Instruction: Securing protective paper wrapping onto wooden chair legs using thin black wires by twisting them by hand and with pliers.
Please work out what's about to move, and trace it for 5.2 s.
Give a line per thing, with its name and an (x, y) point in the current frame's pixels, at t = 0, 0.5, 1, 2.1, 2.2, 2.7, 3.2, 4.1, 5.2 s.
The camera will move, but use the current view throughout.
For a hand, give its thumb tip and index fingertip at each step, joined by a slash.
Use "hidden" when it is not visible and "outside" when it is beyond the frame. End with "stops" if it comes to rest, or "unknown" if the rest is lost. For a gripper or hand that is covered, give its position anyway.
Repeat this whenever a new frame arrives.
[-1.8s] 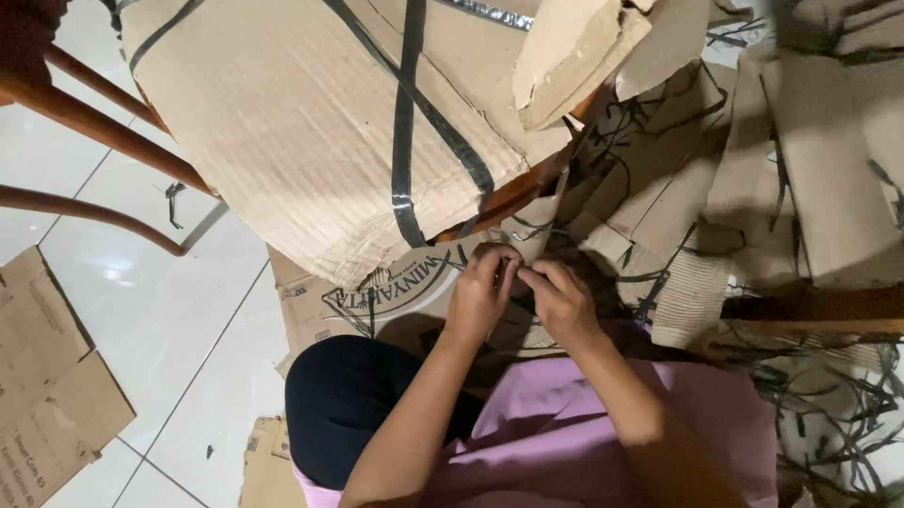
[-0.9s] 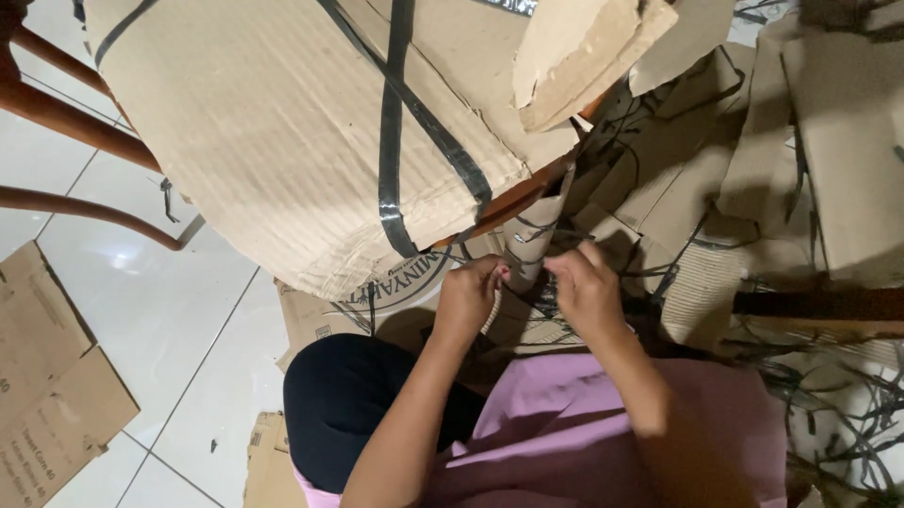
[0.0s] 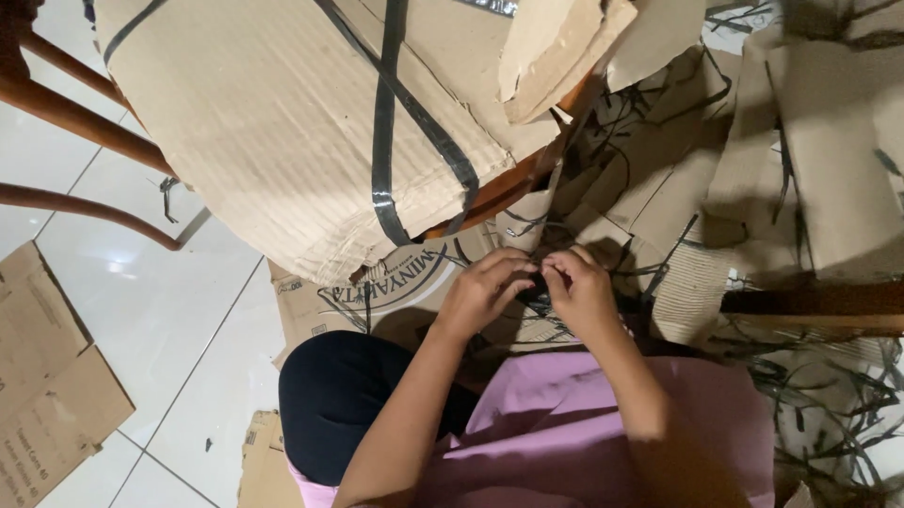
thin black tie: (538, 265) (537, 262) (522, 259) (516, 255) (520, 255) (515, 259) stops
left hand: (538, 281)/(532, 270) (532, 269)/(535, 268) (509, 254)/(512, 253) (519, 256)/(515, 256) (524, 262)/(518, 262) (507, 264)/(499, 236) (513, 262)/(484, 238) (506, 261)/(495, 265) (524, 340)/(514, 331)
right hand: (543, 269)/(544, 265) (541, 271)/(544, 248) (541, 264)/(529, 263) (527, 261)/(515, 261) (524, 259)/(519, 263) (524, 263)/(520, 259) (526, 270)/(524, 261) (539, 252)/(554, 249) (559, 301)/(556, 303)

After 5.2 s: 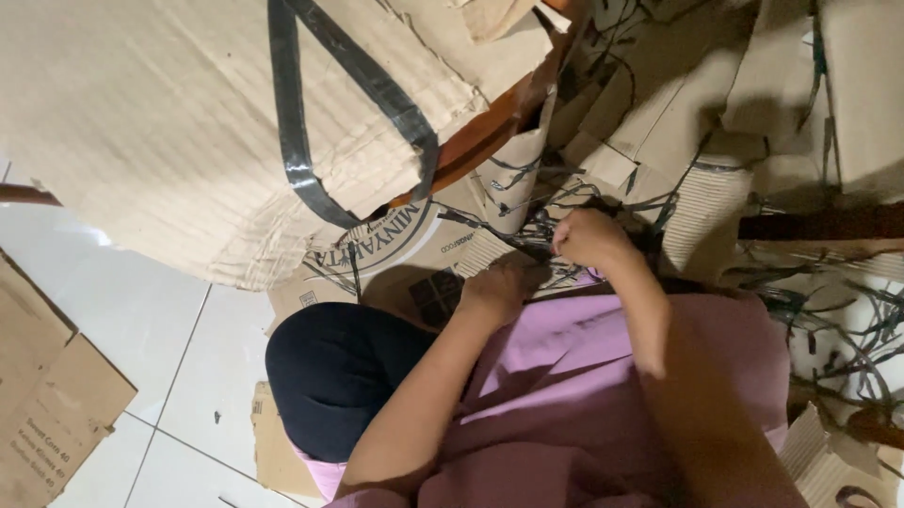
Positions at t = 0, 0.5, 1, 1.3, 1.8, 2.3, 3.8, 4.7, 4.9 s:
thin black tie: (548, 257) (564, 238) (543, 249) (553, 234) (551, 168) (528, 196) (515, 235) (509, 234) (503, 234)
left hand: (523, 290)/(512, 281) (544, 250)/(545, 258) (525, 242)/(520, 250) (489, 268)/(485, 268) (467, 196)/(445, 164) (479, 191)/(480, 194) (520, 253)/(526, 239) (499, 235)/(497, 225) (498, 231)/(489, 222)
right hand: (558, 246)/(554, 248) (596, 224)/(589, 227) (568, 261)/(561, 250) (624, 214)/(615, 214) (593, 173)/(586, 163) (543, 190)/(541, 193) (516, 252)/(510, 248) (518, 240)/(515, 235) (508, 235)/(508, 228)

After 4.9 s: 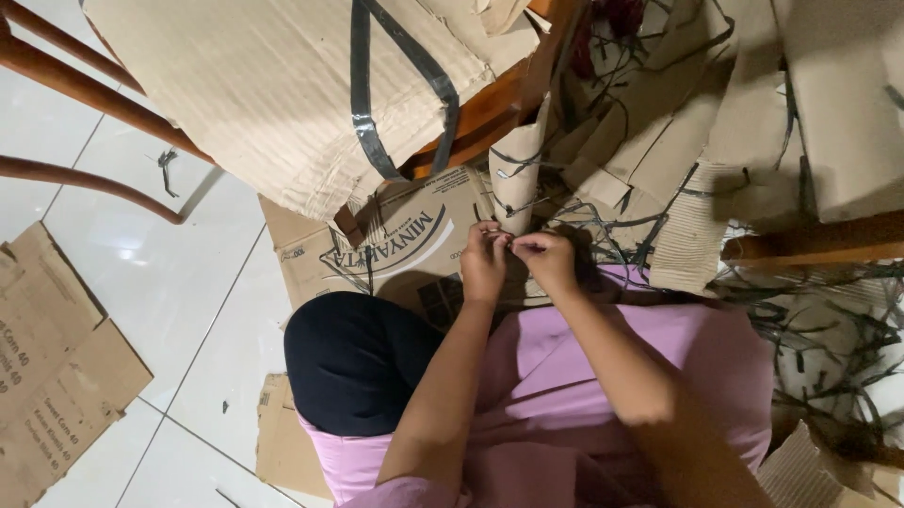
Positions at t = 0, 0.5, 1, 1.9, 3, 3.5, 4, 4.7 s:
left hand: (503, 237)/(497, 227) (509, 242)/(496, 233) (507, 246)/(498, 236) (484, 241)/(493, 239) (519, 243)/(515, 237) stops
right hand: (513, 245)/(514, 238) (511, 247)/(520, 240) (510, 238)/(512, 239) (545, 233)/(547, 228) (520, 250)/(519, 244) (510, 257)/(516, 249) (511, 251)/(518, 244) (516, 245)/(519, 244)

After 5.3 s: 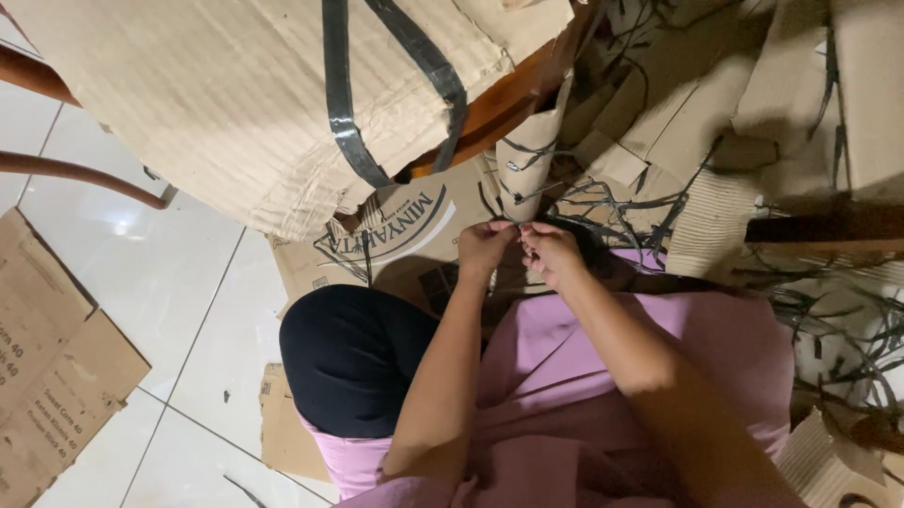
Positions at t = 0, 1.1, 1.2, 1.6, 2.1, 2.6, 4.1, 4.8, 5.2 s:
bundle of black ties: hidden hidden hidden hidden (556, 255) (556, 255) (620, 219) (653, 228) (653, 228)
left hand: (518, 229)/(512, 228) (510, 225)/(510, 225) (509, 223)/(510, 224) (505, 229)/(507, 228) (505, 222)/(506, 222) (525, 257)/(514, 248) (536, 190)/(536, 180) (536, 196)/(536, 199) (524, 209)/(528, 200)
right hand: (521, 231)/(521, 226) (532, 231)/(534, 225) (532, 234)/(533, 227) (529, 235)/(527, 229) (550, 225)/(544, 213) (549, 260)/(548, 239) (632, 223)/(636, 220) (555, 232)/(571, 188) (580, 231)/(583, 232)

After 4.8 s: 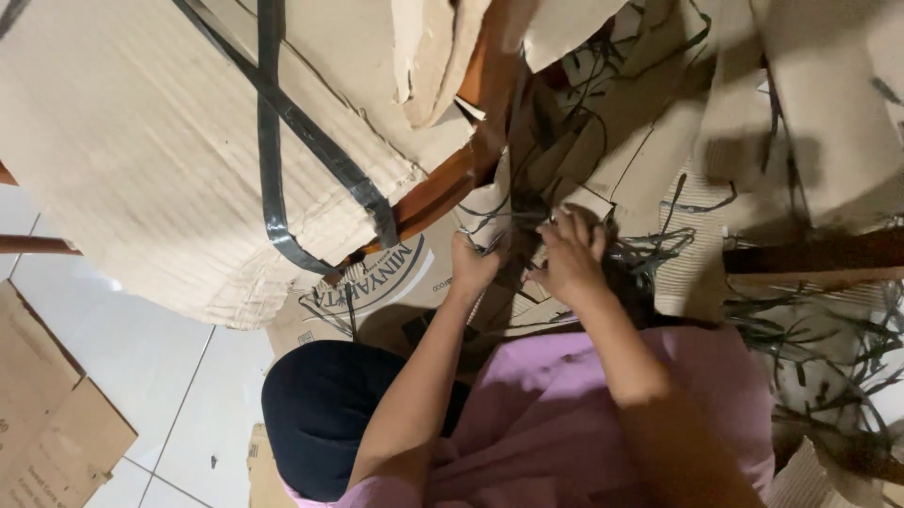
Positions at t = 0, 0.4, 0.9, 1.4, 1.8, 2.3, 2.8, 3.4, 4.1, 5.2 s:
left hand: (508, 238)/(508, 241) (498, 250)/(501, 242) (496, 288)/(458, 249) (503, 331)/(501, 303) (528, 383)/(541, 367) outside/(666, 495) (652, 501)/(684, 480) (787, 440)/(788, 422) (735, 326)/(745, 322) (755, 361)/(796, 317)
right hand: (529, 271)/(541, 228) (559, 266)/(563, 266) (585, 264)/(593, 254) (577, 306)/(580, 287) (610, 416)/(599, 412) outside (688, 506)/(684, 490) (742, 345)/(736, 333) (759, 262)/(801, 263) (761, 304)/(762, 313)

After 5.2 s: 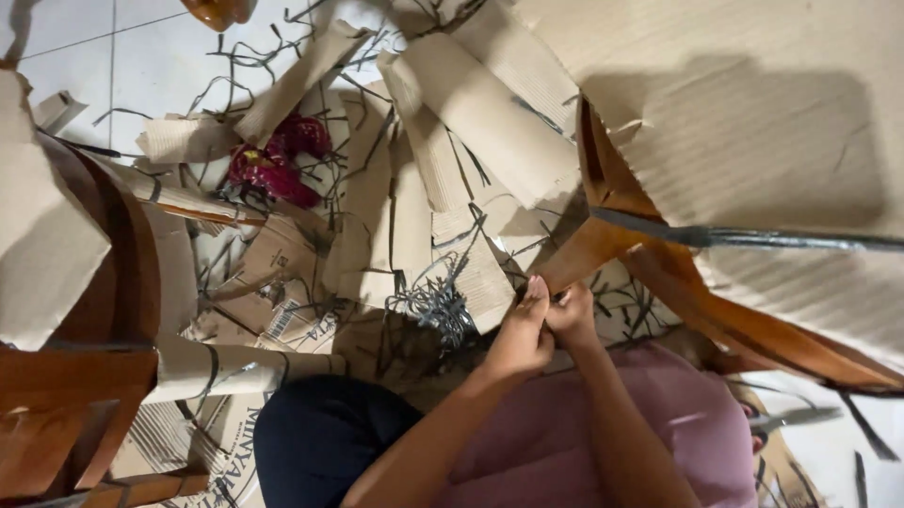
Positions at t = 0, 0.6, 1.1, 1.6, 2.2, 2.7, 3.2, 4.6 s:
bundle of black ties: (434, 303) (434, 303) (434, 303) hidden hidden hidden hidden (452, 307)
brown corrugated paper strip: (364, 198) (364, 198) (364, 198) (371, 188) (383, 262) (469, 355) (522, 394) (635, 340)
left hand: (546, 332)/(547, 284) (483, 369)/(484, 328) (456, 331)/(439, 296) (350, 270)/(350, 278) (355, 330)/(328, 264) (431, 347)/(450, 336) (468, 414)/(486, 398) (505, 353)/(502, 318)
right hand: (534, 282)/(541, 287) (543, 290)/(558, 289) (442, 283)/(444, 275) (400, 264)/(427, 235) (415, 329)/(426, 278) (485, 425)/(475, 417) outside (667, 373)/(683, 360)

